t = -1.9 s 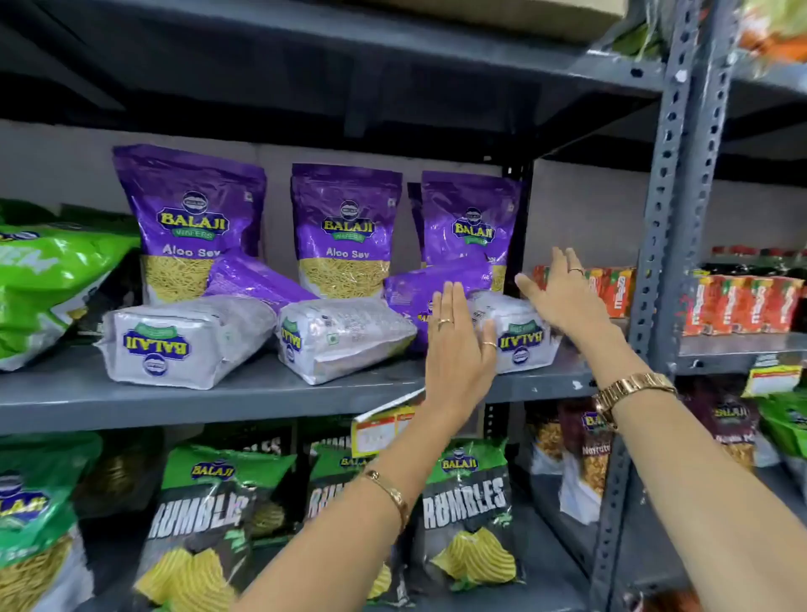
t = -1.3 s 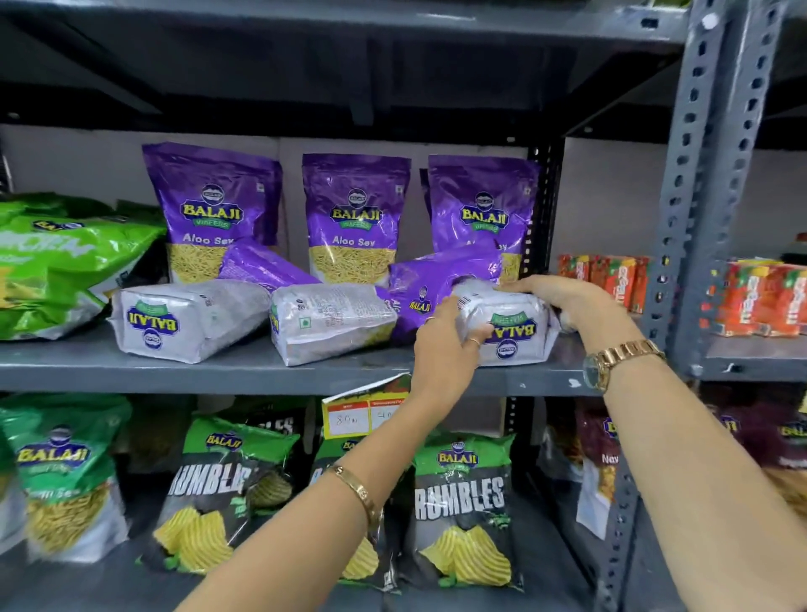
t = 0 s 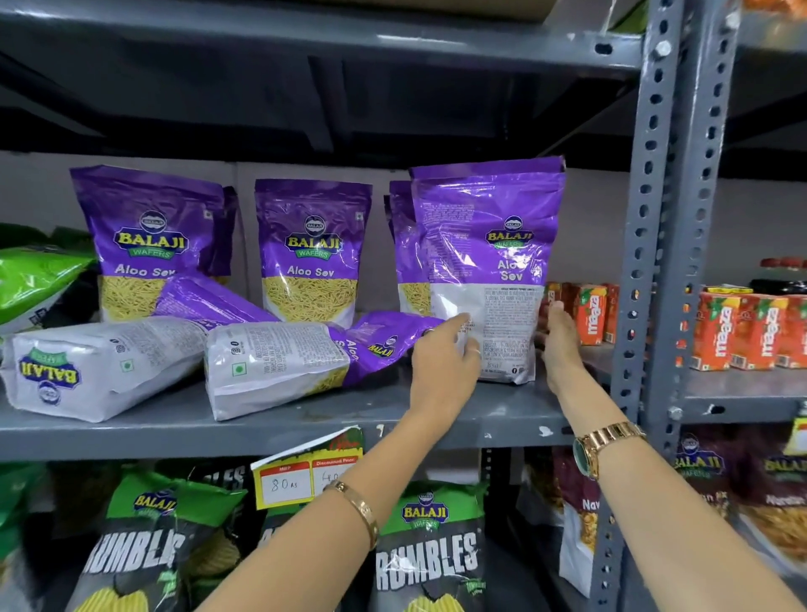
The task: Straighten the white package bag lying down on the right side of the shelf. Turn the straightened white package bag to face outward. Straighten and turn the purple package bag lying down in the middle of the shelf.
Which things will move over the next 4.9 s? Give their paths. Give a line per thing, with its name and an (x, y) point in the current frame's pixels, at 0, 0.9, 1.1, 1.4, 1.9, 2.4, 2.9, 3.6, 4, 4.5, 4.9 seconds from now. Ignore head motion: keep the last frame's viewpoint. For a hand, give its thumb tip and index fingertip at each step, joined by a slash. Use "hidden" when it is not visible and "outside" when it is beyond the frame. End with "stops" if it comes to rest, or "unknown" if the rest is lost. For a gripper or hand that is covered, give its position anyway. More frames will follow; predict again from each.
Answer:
purple and white Aloo Sev bag: (309, 360) (309, 360) (309, 360) (309, 360) (309, 360) (309, 360) (309, 360) (320, 359) (314, 331) (323, 281) (326, 280)
left hand: (468, 341)/(464, 314) (457, 326)/(463, 342) (470, 337)/(465, 327) (446, 323)/(432, 329) (447, 330)/(423, 328) (451, 345)/(425, 329) (445, 345)/(431, 336) (281, 317)/(275, 292) (241, 330)/(225, 314) (314, 345)/(248, 316) (325, 341)/(275, 343)
right hand: (553, 299)/(533, 305) (532, 304)/(517, 322) (510, 311)/(483, 319) (494, 306)/(499, 339) (511, 306)/(507, 318) (522, 320)/(515, 327) (527, 320)/(527, 331) (348, 340)/(368, 357) (359, 326)/(351, 306) (360, 258)/(354, 246) (397, 257)/(365, 265)

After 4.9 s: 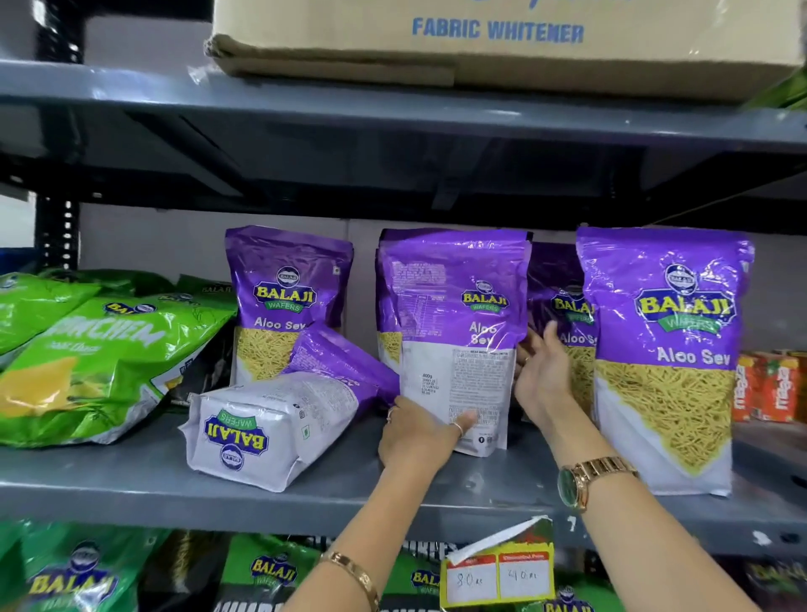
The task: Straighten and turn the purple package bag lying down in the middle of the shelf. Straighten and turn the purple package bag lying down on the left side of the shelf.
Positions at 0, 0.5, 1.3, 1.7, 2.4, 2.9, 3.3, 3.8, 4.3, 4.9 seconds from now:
purple and white Aloo Sev bag: (459, 341) (454, 338) (437, 345) (438, 339) (442, 340) (449, 342) stops
purple and white Aloo Sev bag: (290, 411) (290, 411) (290, 411) (290, 411) (290, 411) (290, 411) (290, 411) (286, 409) (288, 358) (286, 331)
left hand: (475, 409)/(409, 405) (432, 388)/(421, 380) (465, 400)/(430, 379) (434, 402)/(411, 389) (412, 416)/(378, 405) (407, 434)/(390, 438) (360, 383)/(342, 349) (257, 376)/(236, 377) (229, 393)/(222, 393) (244, 422)/(231, 391)
right hand: (542, 321)/(509, 329) (491, 367)/(469, 381) (468, 373)/(445, 387) (476, 374)/(475, 383) (462, 401)/(461, 390) (474, 410)/(477, 394) (484, 379)/(486, 362) (302, 381)/(332, 403) (289, 390)/(308, 380) (294, 379)/(312, 358)

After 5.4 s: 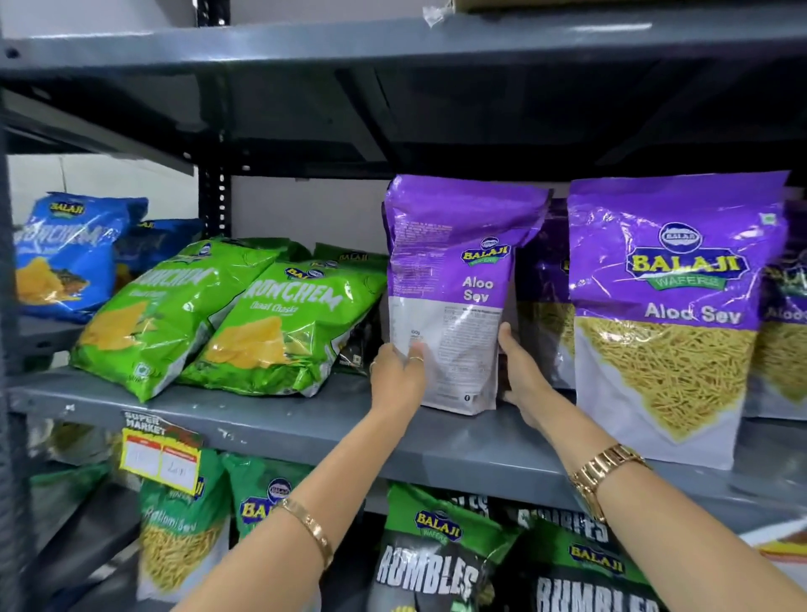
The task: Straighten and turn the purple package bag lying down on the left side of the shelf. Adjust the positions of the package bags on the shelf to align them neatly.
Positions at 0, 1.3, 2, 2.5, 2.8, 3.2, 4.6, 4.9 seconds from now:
left hand: (416, 341)/(410, 357) (370, 309)/(407, 343) (409, 353)/(406, 340) (405, 358)/(387, 362) (399, 370)/(389, 380) (422, 349)/(385, 338) (429, 394)/(409, 349) (438, 382)/(374, 314)
right hand: (500, 323)/(473, 328) (486, 334)/(486, 342) (452, 355)/(477, 347) (454, 365)/(489, 355) (457, 378)/(495, 369) (527, 255)/(512, 275) (511, 139)/(520, 125) (630, 160)/(642, 152)

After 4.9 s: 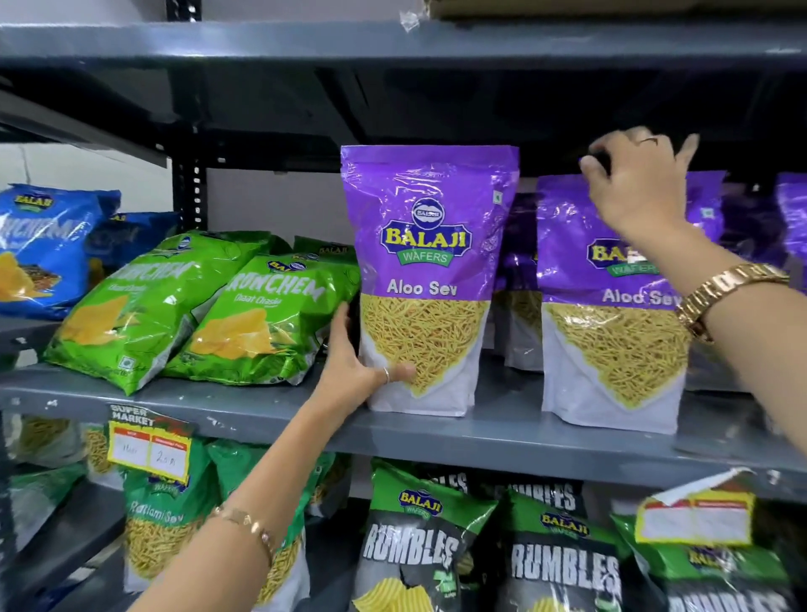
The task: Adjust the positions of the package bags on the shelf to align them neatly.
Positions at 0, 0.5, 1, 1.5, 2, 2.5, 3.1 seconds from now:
purple and white Aloo Sev bag: (797, 252) (797, 252) (797, 252) (797, 252) (797, 252) outside outside
left hand: (419, 366)/(357, 304) (572, 362)/(524, 304) (619, 368)/(569, 359) (605, 362)/(561, 358) (664, 352)/(588, 297) outside/(768, 340) outside/(753, 364)
right hand: (589, 159)/(600, 152) (638, 196)/(640, 166) (645, 152)/(637, 152) (694, 248)/(710, 238) outside outside outside

